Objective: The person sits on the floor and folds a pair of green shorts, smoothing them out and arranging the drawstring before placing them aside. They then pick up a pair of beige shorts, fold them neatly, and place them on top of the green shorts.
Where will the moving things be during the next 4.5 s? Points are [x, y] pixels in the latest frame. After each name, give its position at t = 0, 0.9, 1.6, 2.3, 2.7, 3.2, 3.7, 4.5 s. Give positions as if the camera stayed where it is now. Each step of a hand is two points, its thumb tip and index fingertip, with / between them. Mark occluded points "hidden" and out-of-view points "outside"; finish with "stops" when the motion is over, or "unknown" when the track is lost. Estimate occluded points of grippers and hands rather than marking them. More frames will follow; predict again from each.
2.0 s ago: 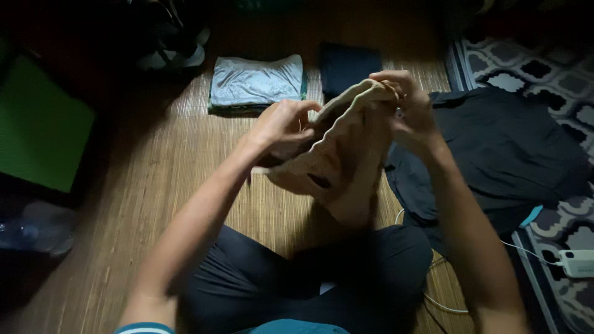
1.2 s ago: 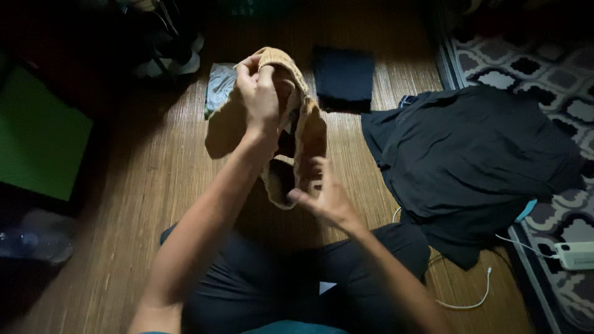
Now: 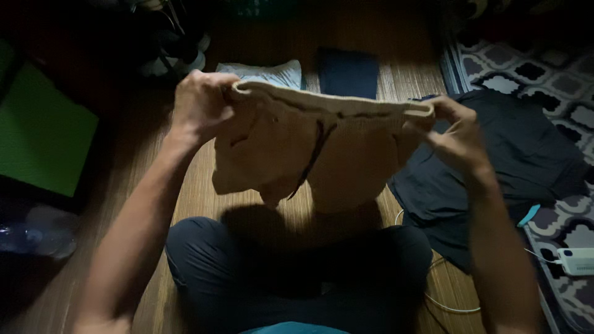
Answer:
beige shorts: [316, 144] [311, 153] [309, 175] [309, 177] [307, 171] [306, 171] [308, 169] [302, 166]
left hand: [235, 95]/[241, 83] [300, 124]/[305, 99] [282, 170]/[294, 149] [239, 152]/[232, 138] [254, 185]/[237, 174] [243, 187]/[234, 186] [303, 189]/[293, 166] [281, 159]/[272, 135]
right hand: [409, 127]/[414, 110] [337, 116]/[336, 99] [326, 144]/[340, 128] [384, 159]/[382, 166] [361, 177]/[377, 170] [367, 175]/[375, 181] [315, 178]/[322, 155] [324, 166]/[336, 143]

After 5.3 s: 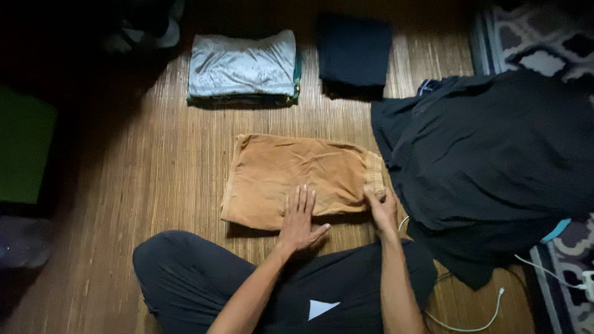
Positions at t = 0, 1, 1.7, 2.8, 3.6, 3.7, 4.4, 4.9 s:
beige shorts: [302, 179] [309, 189] stops
left hand: [329, 224]/[311, 189] [286, 192]/[288, 192] [316, 190]/[311, 164] [323, 185]/[318, 179] [310, 178]/[308, 178] [310, 178]/[308, 181] [309, 179]/[313, 185] [315, 174]/[316, 186]
right hand: [368, 189]/[375, 187] [282, 218]/[289, 197] [315, 190]/[330, 165] [323, 198]/[335, 183] [330, 189]/[333, 180] [330, 189]/[333, 180] [328, 189]/[331, 179] [336, 189]/[346, 181]

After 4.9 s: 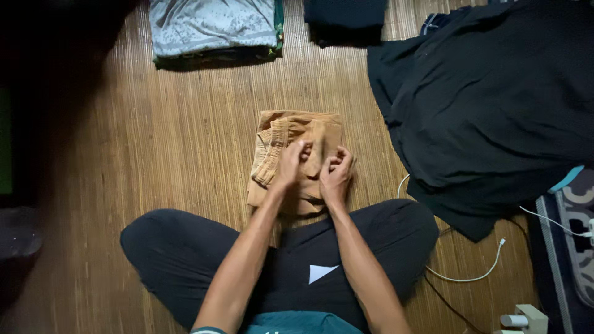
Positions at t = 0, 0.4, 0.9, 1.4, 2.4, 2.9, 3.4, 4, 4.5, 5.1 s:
beige shorts: [297, 162] [291, 163] [293, 165] [283, 183] [285, 192] [262, 169] [261, 169] [240, 86] outside outside
left hand: [303, 144]/[306, 156] [321, 176]/[319, 154] [271, 180]/[247, 161] [257, 182]/[263, 177] [266, 193]/[262, 174] [261, 184]/[261, 184] [221, 200]/[235, 178] [215, 108]/[201, 90] outside outside
right hand: [327, 159]/[337, 150] [333, 161]/[340, 154] [320, 172]/[336, 163] [317, 183]/[321, 176] [324, 183]/[327, 177] [323, 190]/[304, 176] [301, 180]/[328, 152] [277, 101]/[300, 78] outside outside

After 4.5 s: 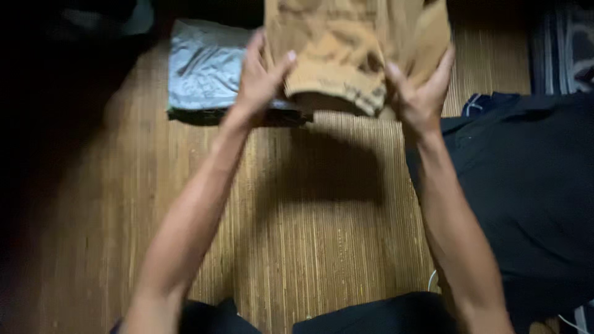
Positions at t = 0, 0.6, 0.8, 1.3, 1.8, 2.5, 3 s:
beige shorts: [353, 48] [431, 21] [424, 34] [413, 35] [421, 39] [415, 56] [415, 56]
left hand: [294, 56]/[277, 28] [380, 2]/outside [375, 27]/[358, 11] [372, 39]/[336, 22] [389, 51]/[349, 19] [367, 172]/[369, 146] [322, 249]/[322, 226]
right hand: [388, 64]/[432, 29] [474, 21]/outside [447, 35]/[483, 21] [440, 47]/[482, 28] [440, 63]/[468, 41] [367, 175]/[385, 154] [351, 239]/[366, 217]

